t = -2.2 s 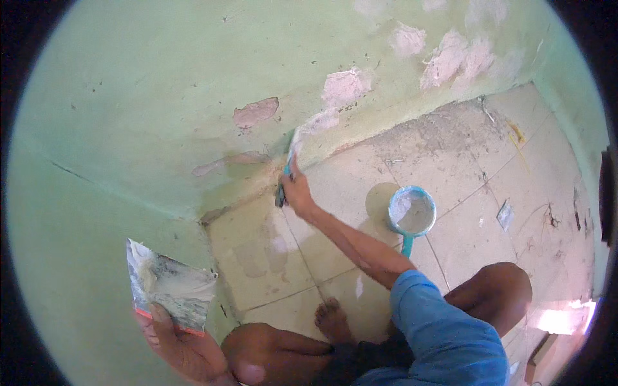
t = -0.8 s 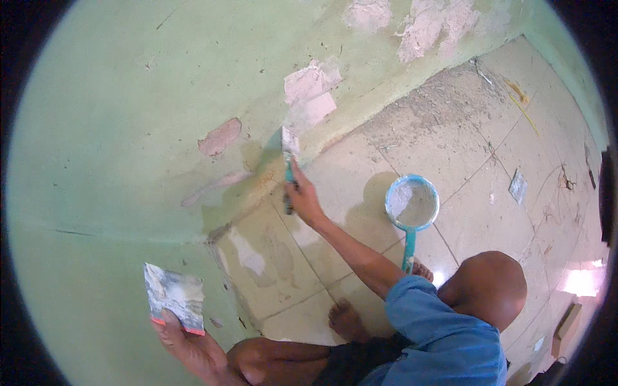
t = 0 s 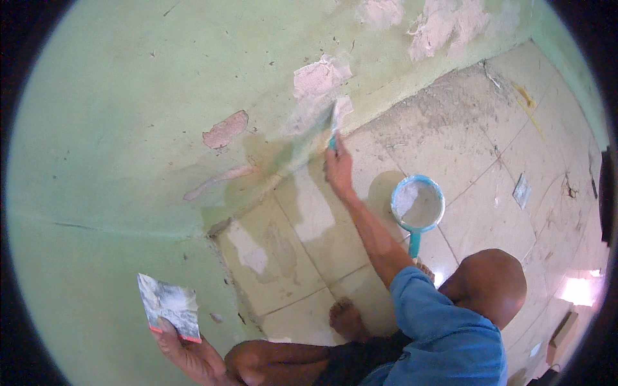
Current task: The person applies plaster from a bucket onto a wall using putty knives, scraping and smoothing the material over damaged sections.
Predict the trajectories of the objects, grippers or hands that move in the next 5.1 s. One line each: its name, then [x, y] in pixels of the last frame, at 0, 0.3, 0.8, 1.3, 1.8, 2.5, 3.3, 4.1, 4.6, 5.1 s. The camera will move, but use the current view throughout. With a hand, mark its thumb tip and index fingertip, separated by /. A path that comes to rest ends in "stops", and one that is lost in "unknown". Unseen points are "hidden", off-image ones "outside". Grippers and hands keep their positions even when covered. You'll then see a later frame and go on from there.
putty knife with teal handle: [337, 125] [336, 143] [348, 134] [345, 123] [345, 136] [259, 203] [273, 237] [272, 148] [287, 119] [310, 118]
flat metal scraper with orange grip: [169, 307] [172, 305] [174, 305] [173, 310] [176, 312] [202, 267] [220, 244] [271, 263] [275, 272] [276, 273]
left hand: [160, 330]/[154, 310] [164, 325]/[157, 307] [164, 324]/[159, 307] [164, 328]/[159, 310] [164, 333]/[158, 314] [192, 281]/[192, 274] [218, 261]/[214, 254] [265, 277]/[265, 270] [267, 286]/[270, 279] [271, 286]/[270, 282]
right hand: [327, 156]/[333, 141] [323, 157]/[334, 139] [350, 138]/[344, 139] [338, 139]/[342, 123] [341, 146]/[337, 137] [282, 220]/[271, 216] [292, 242]/[290, 242] [290, 155]/[294, 160] [314, 143]/[288, 126] [332, 144]/[311, 124]

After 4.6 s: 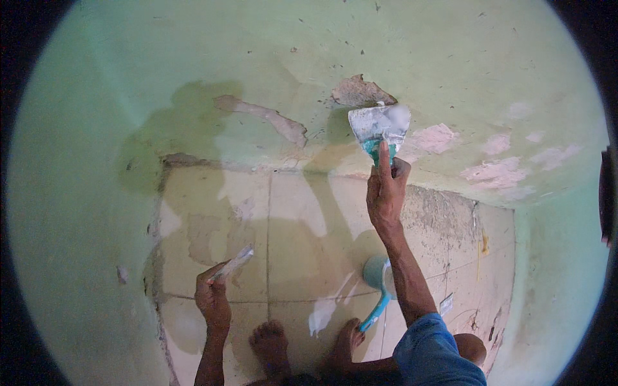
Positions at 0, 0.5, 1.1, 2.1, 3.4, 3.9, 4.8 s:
putty knife with teal handle: [380, 135] [388, 151] [389, 153] [433, 285] [391, 289] [426, 281] [440, 263]
flat metal scraper with orange grip: [232, 264] [229, 264] [230, 264] [352, 307] [366, 323] [363, 288] [425, 264]
left hand: [217, 276]/[218, 267] [217, 277]/[215, 270] [216, 277]/[214, 272] [348, 289]/[346, 286] [366, 316]/[364, 309] [357, 279]/[358, 276] [414, 256]/[415, 253]
right hand: [375, 172]/[382, 144] [381, 184]/[391, 158] [385, 187]/[392, 159] [441, 301]/[440, 289] [401, 296]/[404, 293] [440, 301]/[431, 295] [437, 282]/[447, 270]

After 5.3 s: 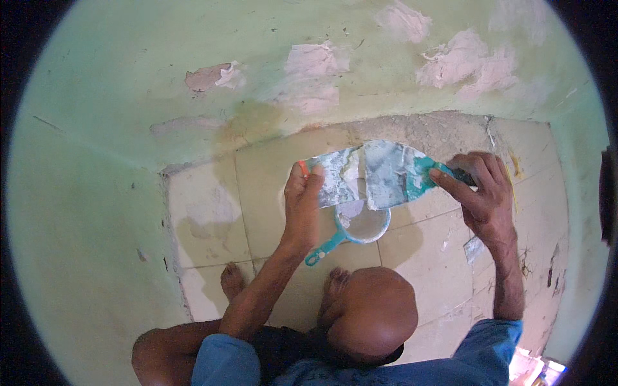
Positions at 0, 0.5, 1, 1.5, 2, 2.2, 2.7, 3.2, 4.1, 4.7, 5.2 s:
putty knife with teal handle: [401, 175] [431, 140] [276, 81] [255, 35] [249, 57] [266, 49] [259, 58] [335, 85] [265, 146] [212, 105] [208, 117]
flat metal scraper with orange grip: [334, 177] [304, 172] [128, 193] [152, 196] [168, 192] [171, 192] [178, 193] [184, 169] [135, 183] [82, 253] [80, 243]
left hand: [321, 170]/[323, 168] [268, 179]/[275, 170] [106, 220]/[113, 198] [130, 213]/[142, 201] [147, 206]/[158, 197] [150, 204]/[161, 200] [156, 207]/[166, 197] [170, 186]/[177, 183] [130, 199]/[133, 179] [66, 277]/[64, 259] [69, 275]/[70, 262]
right hand: [459, 187]/[442, 173] [484, 169]/[475, 135] [330, 93]/[311, 65] [299, 13]/[275, 3] [289, 59]/[280, 45] [308, 51]/[301, 36] [294, 71]/[295, 50] [344, 115]/[353, 106] [294, 167]/[270, 195] [195, 121]/[223, 102] [193, 152]/[214, 125]

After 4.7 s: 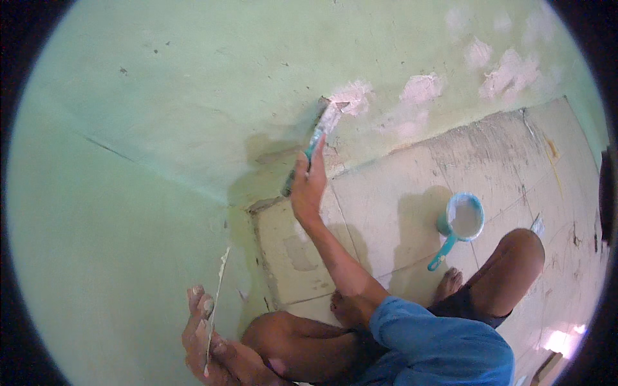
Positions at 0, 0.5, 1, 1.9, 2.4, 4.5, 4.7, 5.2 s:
putty knife with teal handle: [317, 138] [309, 151] [321, 140] [338, 171] [360, 159] [270, 137] [279, 149] [348, 118]
flat metal scraper with orange grip: [216, 304] [199, 295] [215, 225] [246, 192] [269, 231] [280, 274] [279, 272] [284, 205]
left hand: [195, 338]/[184, 317] [189, 334]/[183, 319] [205, 251]/[206, 246] [231, 214]/[233, 204] [267, 240]/[268, 228] [266, 282]/[268, 283] [268, 282]/[271, 283] [263, 210]/[267, 213]
right hand: [302, 155]/[328, 134] [297, 185]/[317, 156] [311, 176]/[329, 144] [366, 189]/[354, 191] [383, 171]/[370, 176] [244, 157]/[283, 136] [253, 161]/[290, 140] [380, 138]/[379, 132]

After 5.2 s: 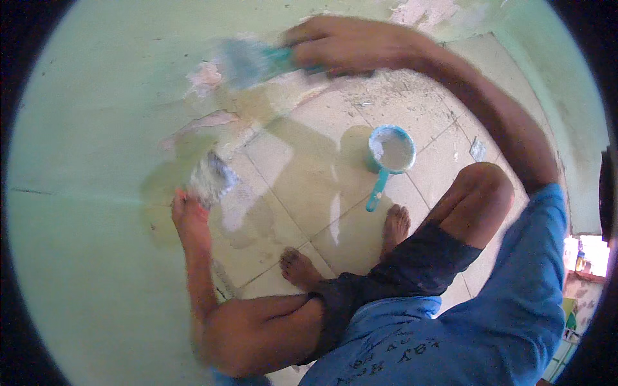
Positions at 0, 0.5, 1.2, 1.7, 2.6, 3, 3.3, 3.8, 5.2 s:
putty knife with teal handle: [259, 63] [413, 138] [390, 148] [390, 160] [391, 145] [397, 134] [389, 143] [418, 129] [255, 89]
flat metal scraper with orange grip: [211, 179] [367, 188] [379, 200] [380, 204] [366, 191] [345, 160] [356, 143] [350, 119] [313, 195]
left hand: [192, 191]/[196, 194] [352, 171]/[357, 174] [371, 190]/[374, 188] [370, 195]/[372, 187] [350, 176]/[352, 168] [330, 157]/[335, 157] [344, 135]/[351, 133] [331, 119]/[331, 112] [295, 229]/[295, 209]
right hand: [296, 75]/[296, 73] [440, 140]/[435, 133] [408, 144]/[409, 144] [401, 176]/[404, 173] [416, 165]/[410, 166] [423, 158]/[419, 154] [413, 152]/[415, 136] [433, 147]/[434, 135] [297, 93]/[290, 86]

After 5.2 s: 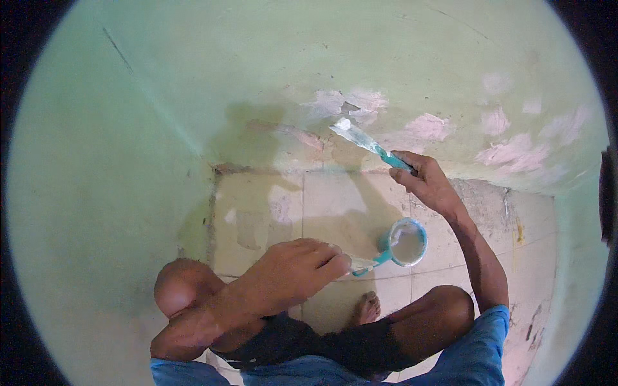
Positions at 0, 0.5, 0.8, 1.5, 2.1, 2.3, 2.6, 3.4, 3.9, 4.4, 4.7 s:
putty knife with teal handle: [369, 145] [366, 129] [375, 126] [383, 132] [351, 160] [365, 144] [385, 142] [368, 158] [351, 148] [367, 140] [370, 149]
flat metal scraper with orange grip: [359, 264] [331, 284] [330, 278] [312, 219] [296, 168] [312, 170] [296, 167] [309, 169] [304, 170] [297, 172] [308, 174]
left hand: [326, 278]/[339, 264] [304, 313]/[322, 297] [308, 305]/[321, 289] [307, 275]/[307, 262] [286, 172]/[284, 159] [288, 176]/[286, 157] [280, 173]/[279, 157] [284, 172]/[286, 156] [279, 173]/[284, 158] [275, 175]/[280, 162] [285, 177]/[291, 168]
right hand: [397, 175]/[394, 163] [386, 154]/[383, 151] [389, 145]/[385, 151] [392, 158]/[384, 166] [376, 184]/[381, 159] [385, 175]/[392, 152] [403, 180]/[395, 175] [390, 177]/[378, 185] [372, 184]/[372, 161] [380, 178]/[388, 163] [377, 177]/[389, 165]

